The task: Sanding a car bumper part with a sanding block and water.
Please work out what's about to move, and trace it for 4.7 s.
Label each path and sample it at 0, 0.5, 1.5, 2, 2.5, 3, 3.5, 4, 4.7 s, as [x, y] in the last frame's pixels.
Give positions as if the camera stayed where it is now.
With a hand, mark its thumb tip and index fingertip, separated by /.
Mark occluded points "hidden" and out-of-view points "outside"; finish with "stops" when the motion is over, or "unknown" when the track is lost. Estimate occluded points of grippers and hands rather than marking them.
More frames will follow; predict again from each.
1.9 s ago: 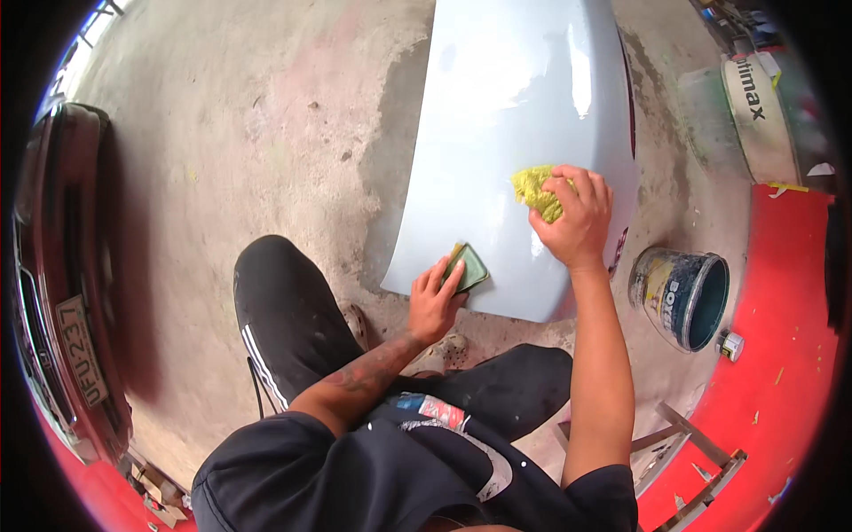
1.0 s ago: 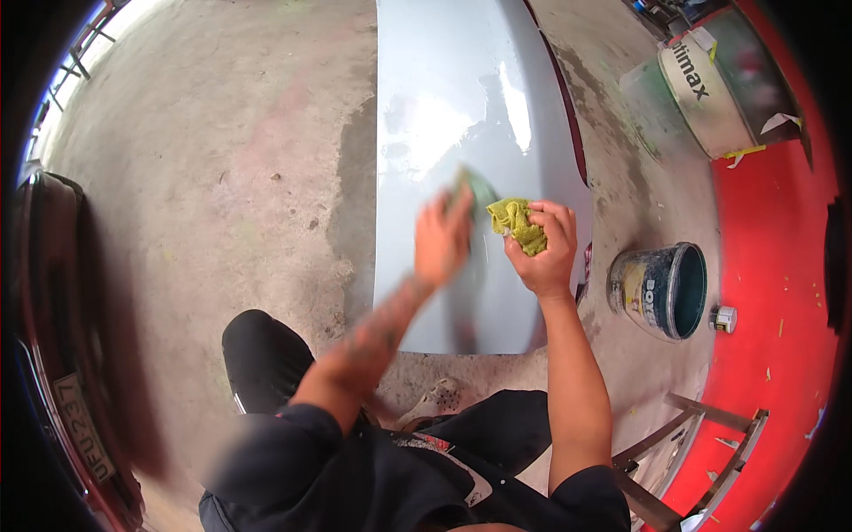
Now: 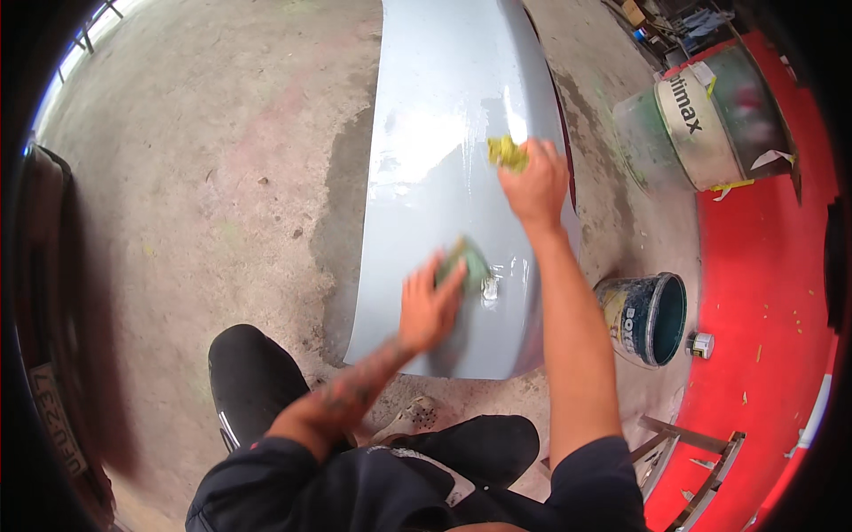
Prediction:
green sanding block with sandpaper: [463, 266] [497, 153] [472, 143] [411, 103] [453, 108] [441, 175] [398, 197] [379, 149] [381, 226]
yellow cloth: [507, 153] [548, 175] [549, 179] [539, 173] [543, 176] stops
left hand: [455, 291]/[466, 261] [486, 188]/[487, 155] [452, 167]/[454, 139] [419, 133]/[415, 111] [452, 145]/[450, 119] [429, 209]/[429, 180] [399, 227]/[393, 200] [378, 174]/[369, 153] [386, 234]/[374, 206]
right hand: [506, 166]/[521, 150] [534, 181]/[560, 177] [533, 185]/[558, 174] [526, 181]/[552, 168] [528, 183]/[554, 171] [535, 187]/[561, 175] stops

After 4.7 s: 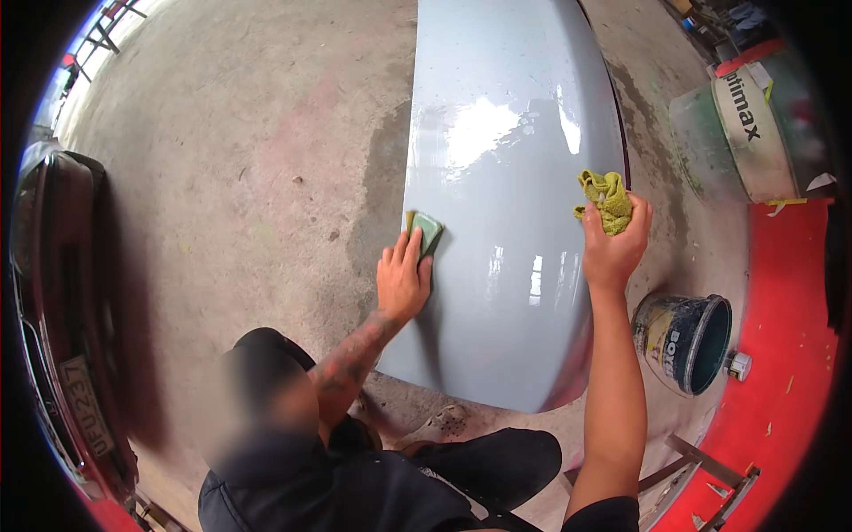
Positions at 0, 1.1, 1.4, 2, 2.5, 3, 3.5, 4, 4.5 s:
green sanding block with sandpaper: [423, 233] [507, 194] [535, 229] [529, 257] [497, 293] [463, 315] [485, 330] [522, 295] [526, 288]
left hand: [428, 241]/[417, 212] [486, 224]/[495, 191] [510, 234]/[517, 200] [505, 268]/[521, 236] [473, 296]/[484, 265] [453, 327]/[457, 298] [462, 321]/[469, 293] [494, 295]/[510, 269] [501, 280]/[520, 251]

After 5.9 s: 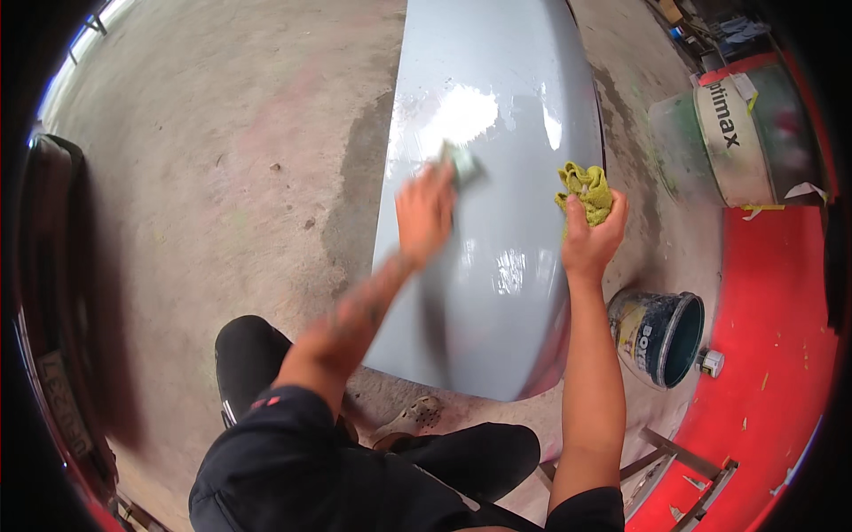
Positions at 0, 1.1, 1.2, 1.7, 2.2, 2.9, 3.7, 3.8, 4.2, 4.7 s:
green sanding block with sandpaper: [459, 164] [503, 360] [431, 312] [387, 333] [456, 353] [376, 344] [379, 286] [370, 326] [371, 318] [356, 353]
yellow cloth: [584, 192] [581, 166] [569, 164] [568, 155] [574, 153] stops
left hand: [449, 202]/[450, 173] [469, 358]/[472, 337] [428, 340]/[419, 318] [415, 349]/[398, 328] [445, 375]/[438, 355] [391, 358]/[370, 339] [385, 313]/[373, 292] [379, 338]/[368, 319] [379, 333]/[367, 313] [376, 358]/[359, 341]
right hand: [571, 198]/[599, 190] [560, 177]/[593, 162] [550, 179]/[584, 160] [549, 172]/[583, 150] [556, 168]/[589, 148] [559, 169]/[594, 151] [556, 175]/[590, 155] stops

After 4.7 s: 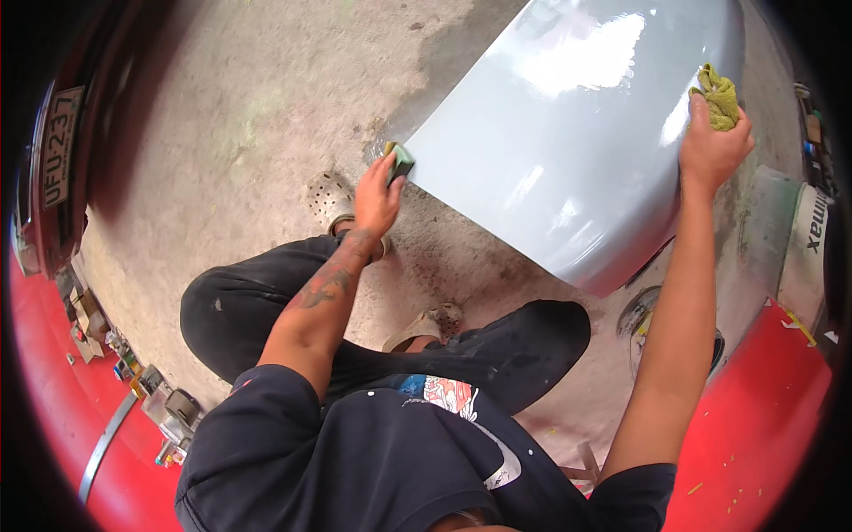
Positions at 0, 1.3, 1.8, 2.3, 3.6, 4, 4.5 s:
green sanding block with sandpaper: [398, 161] [498, 63] [508, 94] [542, 149] [558, 76] [520, 44] [517, 71]
left hand: [415, 178]/[409, 150] [488, 87]/[486, 61] [497, 123]/[500, 93] [527, 177]/[535, 141] [546, 107]/[550, 80] [522, 81]/[523, 52] [519, 111]/[519, 82]

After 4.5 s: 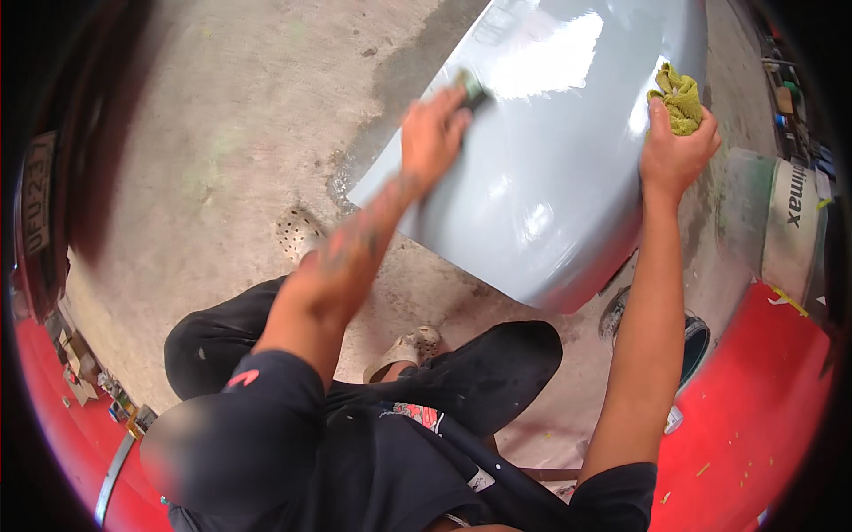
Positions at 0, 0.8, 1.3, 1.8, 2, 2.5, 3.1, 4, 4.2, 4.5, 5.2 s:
green sanding block with sandpaper: [469, 90] [418, 113] [434, 167] [415, 196] [422, 196] [496, 239] [514, 245] [582, 142] [587, 142] [486, 71] [498, 156]
yellow cloth: [679, 100] [672, 88] [680, 94] [685, 94] [687, 96] [687, 95] [683, 94] [684, 98] [679, 98] [676, 83] [692, 98]
left hand: [473, 132]/[472, 101] [425, 149]/[423, 120] [434, 201]/[428, 168] [410, 222]/[400, 191] [408, 218]/[397, 189] [460, 255]/[464, 224] [515, 263]/[529, 231] [578, 164]/[591, 136] [579, 178]/[595, 149] [503, 109]/[513, 83] [491, 185]/[500, 153]

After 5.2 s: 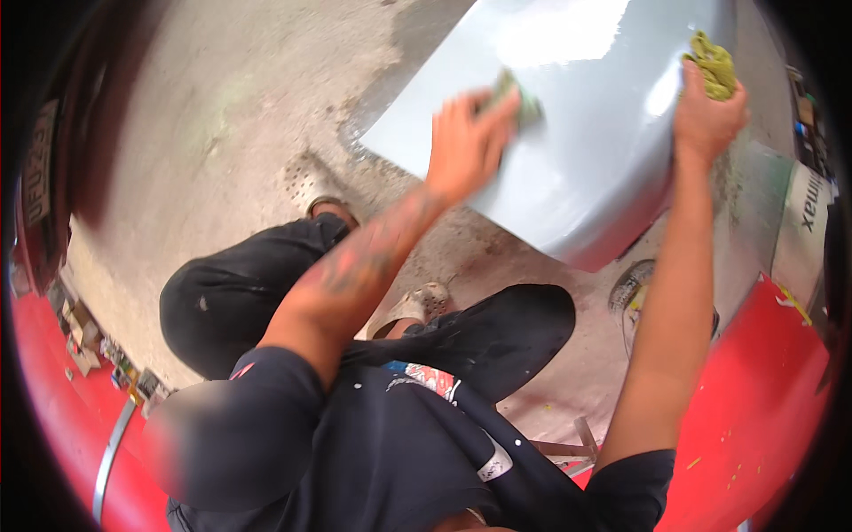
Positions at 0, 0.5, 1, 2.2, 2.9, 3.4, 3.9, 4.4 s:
green sanding block with sandpaper: [516, 102] [472, 35] [458, 30] [462, 50] [460, 50] [510, 153] [479, 29] [554, 58]
yellow cloth: [712, 66] [711, 64] [710, 61] [667, 59] [396, 207] [568, 116] [677, 70] [687, 82]
left hand: [509, 132]/[518, 99] [485, 41]/[468, 32] [471, 36]/[456, 25] [477, 59]/[462, 53] [477, 58]/[456, 53] [508, 183]/[509, 145] [485, 51]/[478, 31] [547, 85]/[544, 58]

